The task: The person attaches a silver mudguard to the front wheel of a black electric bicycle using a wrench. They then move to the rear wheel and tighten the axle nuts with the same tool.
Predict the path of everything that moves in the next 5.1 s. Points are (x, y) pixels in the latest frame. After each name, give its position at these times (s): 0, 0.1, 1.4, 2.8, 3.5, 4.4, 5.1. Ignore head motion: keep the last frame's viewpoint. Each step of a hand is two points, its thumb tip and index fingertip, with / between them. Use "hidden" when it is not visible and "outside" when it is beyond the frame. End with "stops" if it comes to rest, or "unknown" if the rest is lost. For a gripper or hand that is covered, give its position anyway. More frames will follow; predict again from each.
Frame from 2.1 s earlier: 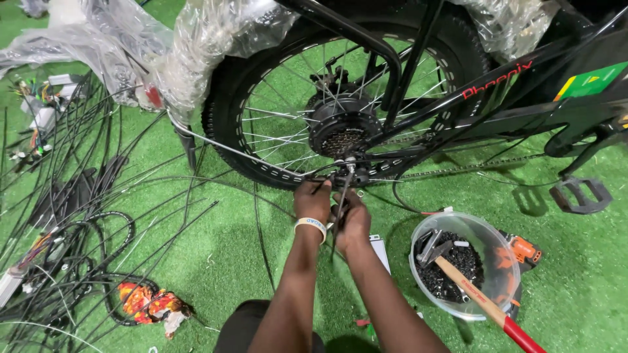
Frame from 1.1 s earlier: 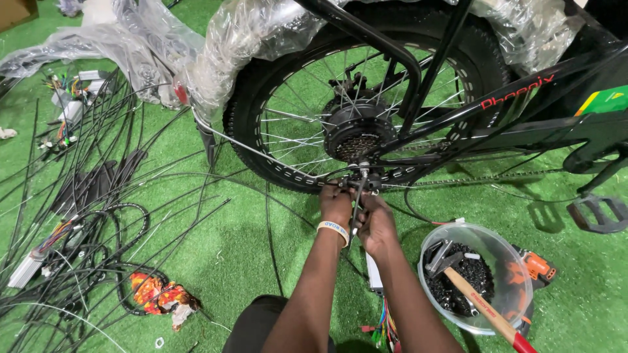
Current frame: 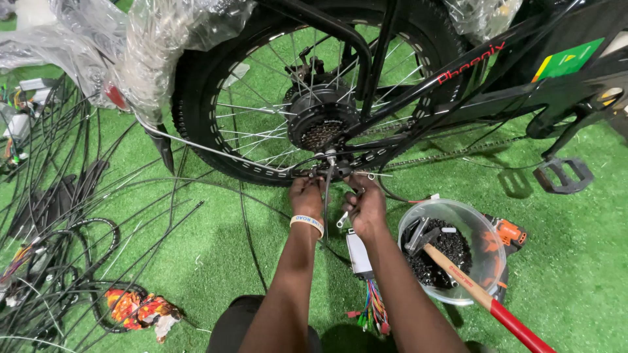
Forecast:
silver ring wrench: (348, 211) (349, 211) (334, 208) (318, 195) (351, 203) (317, 196) (334, 200)
left hand: (313, 184)/(314, 177) (313, 183)/(314, 177) (329, 183)/(334, 179) (318, 178)/(322, 181) stops
right hand: (357, 176)/(359, 176) (358, 176)/(360, 176) (331, 206)/(325, 206) (330, 187)/(335, 182) (342, 179)/(342, 183) (332, 184)/(337, 183) (331, 183)/(334, 183)

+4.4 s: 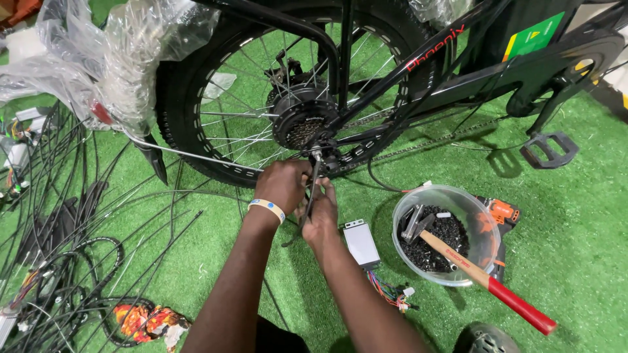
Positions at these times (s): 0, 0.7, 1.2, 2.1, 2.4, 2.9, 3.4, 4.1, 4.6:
silver ring wrench: (306, 196) (323, 199) (335, 201) (308, 195) (300, 205) (312, 219) (318, 209) (327, 196) (325, 197)
right hand: (320, 183)/(324, 181) (319, 182)/(321, 182) (329, 183)/(323, 183) (325, 179)/(325, 180) (327, 179)/(325, 185) (325, 192)/(319, 197) (322, 181)/(322, 180) (331, 183)/(325, 183) (318, 178)/(319, 180)

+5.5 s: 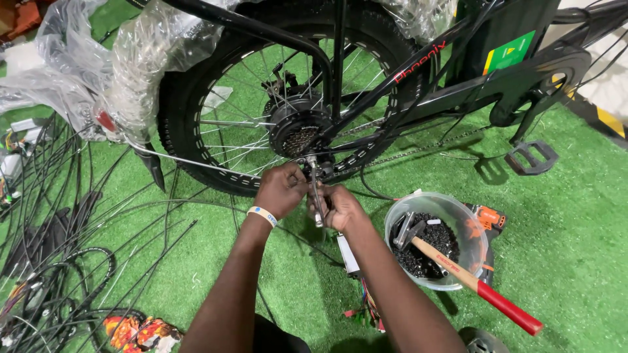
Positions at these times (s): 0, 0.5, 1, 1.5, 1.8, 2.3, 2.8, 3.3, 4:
silver ring wrench: (316, 207) (302, 221) (296, 217) (291, 213) (307, 213) (312, 217) (312, 283) stops
left hand: (301, 185)/(303, 187) (303, 187)/(304, 189) (300, 187)/(301, 189) (300, 190)/(303, 190) (300, 190)/(303, 190) (303, 191)/(306, 190) (306, 204)/(310, 201) (299, 200)/(303, 197) (302, 195)/(305, 195)
right hand: (317, 189)/(317, 187) (320, 192)/(321, 193) (314, 189)/(315, 191) (315, 191)/(315, 191) (315, 193)/(317, 188) (319, 190)/(314, 193) (311, 215)/(310, 216) (328, 189)/(332, 190) (316, 191)/(311, 188)

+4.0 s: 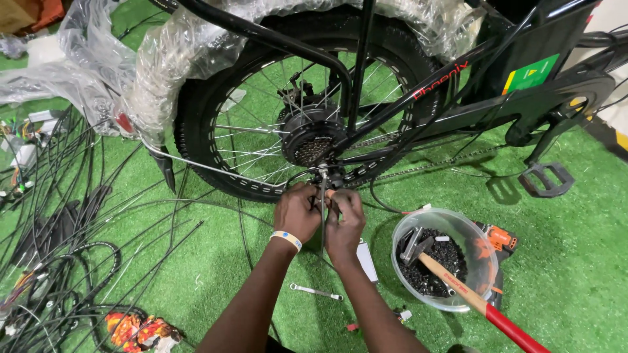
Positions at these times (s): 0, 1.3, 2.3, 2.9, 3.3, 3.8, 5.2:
right hand: (331, 201)/(327, 197) (336, 197)/(343, 196) (326, 206)/(327, 216) (326, 217)/(323, 228) (337, 223)/(333, 224) (334, 214)/(332, 209) (328, 200)/(332, 193)

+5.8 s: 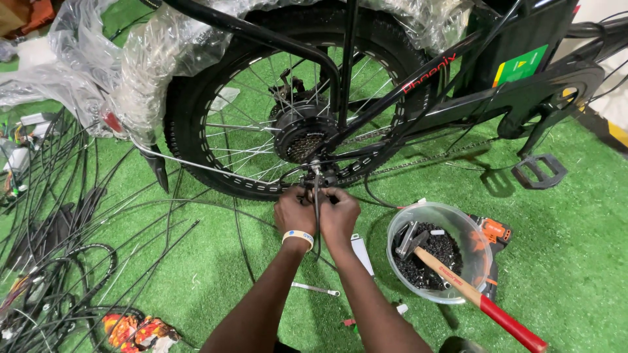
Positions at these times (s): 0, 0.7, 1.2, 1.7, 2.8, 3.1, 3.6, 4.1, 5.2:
silver ring wrench: (314, 288) (314, 288) (314, 288) (314, 288) (314, 288) (314, 288) (314, 288) (344, 267) (471, 231)
clear plastic tub of screws: (440, 253) (440, 253) (440, 253) (440, 253) (440, 253) (440, 253) (440, 253) (440, 253) (457, 240)
orange and black cordless drill: (493, 234) (493, 234) (493, 234) (493, 234) (493, 234) (493, 234) (493, 234) (493, 234) (518, 224)
left hand: (314, 196)/(314, 200) (313, 201)/(318, 202) (312, 200)/(318, 206) (314, 200)/(318, 202) (314, 199)/(315, 195) (313, 198)/(316, 194) (302, 252)/(303, 254) (355, 232)/(345, 248) (420, 239)/(403, 235)
right hand: (319, 196)/(319, 194) (328, 193)/(335, 191) (330, 203)/(328, 197) (323, 199)/(324, 195) (324, 196)/(327, 195) (325, 197)/(330, 191) (321, 274)/(321, 267) (347, 275)/(345, 269) (519, 225)/(547, 234)

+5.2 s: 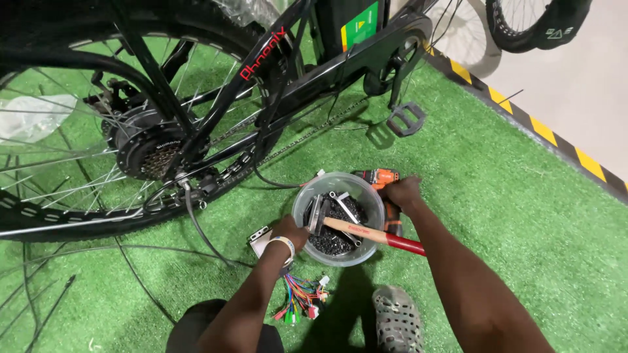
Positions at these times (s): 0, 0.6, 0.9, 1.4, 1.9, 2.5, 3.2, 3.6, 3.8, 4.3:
clear plastic tub of screws: (339, 219) (345, 220) (340, 223) (340, 226) (344, 230) (343, 235) (396, 131) hidden hidden hidden
hammer with red and wood handle: (371, 234) (371, 236) (368, 239) (369, 249) (367, 266) (348, 279) (376, 270) (539, 333) hidden hidden
orange and black cordless drill: (386, 186) (432, 184) (369, 203) (343, 217) (343, 220) (338, 222) (400, 62) hidden hidden hidden
left hand: (308, 228)/(294, 227) (325, 173)/(320, 178) (320, 204)/(317, 223) (301, 219)/(295, 237) (290, 200)/(285, 204) (303, 222)/(304, 229) (325, 161)/(332, 165) (465, 69)/(476, 77) unknown
right hand: (389, 185)/(413, 185) (435, 186)/(436, 179) (366, 206)/(366, 190) (365, 189)/(377, 178) (366, 211)/(362, 202) (366, 204)/(362, 213) (443, 129)/(413, 148) unknown

